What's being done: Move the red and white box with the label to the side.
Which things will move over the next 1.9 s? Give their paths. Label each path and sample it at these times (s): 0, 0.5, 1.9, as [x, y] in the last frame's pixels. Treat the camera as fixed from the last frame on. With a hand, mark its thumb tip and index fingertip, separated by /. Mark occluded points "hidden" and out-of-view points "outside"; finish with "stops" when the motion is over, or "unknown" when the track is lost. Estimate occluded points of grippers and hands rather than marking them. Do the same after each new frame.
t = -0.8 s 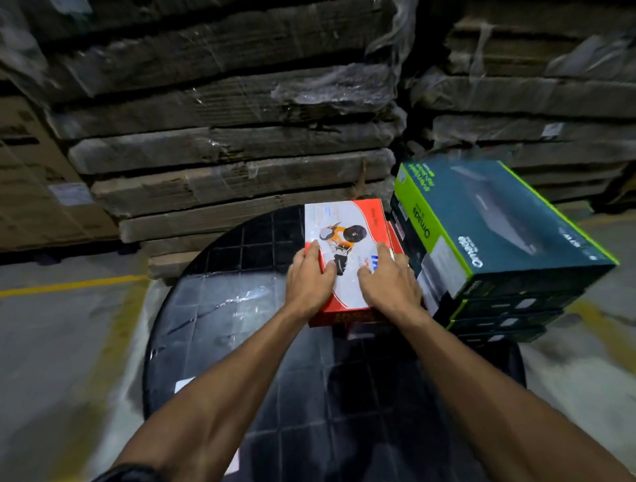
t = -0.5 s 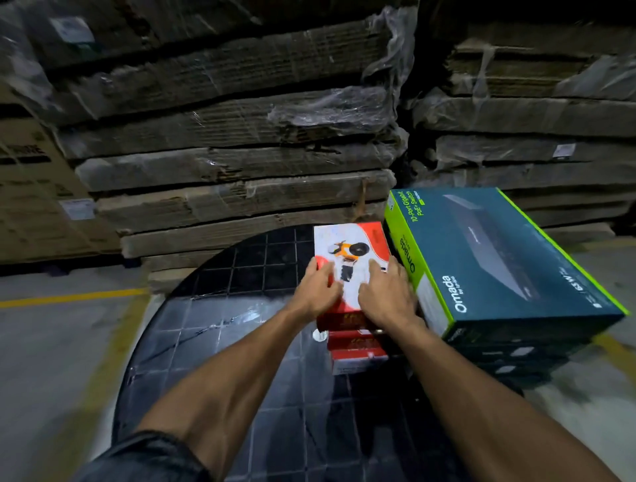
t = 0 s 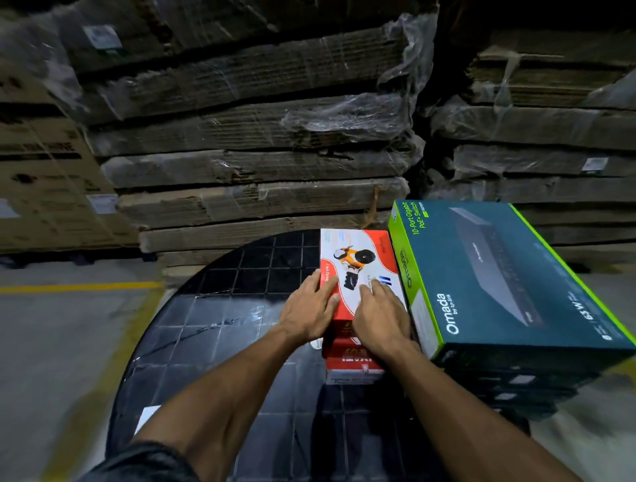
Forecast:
left hand: [337, 292]/[333, 270] [262, 323]/[256, 309] [123, 458]/[118, 453]
right hand: [365, 301]/[363, 281] [311, 311]/[315, 301] [175, 446]/[177, 446]

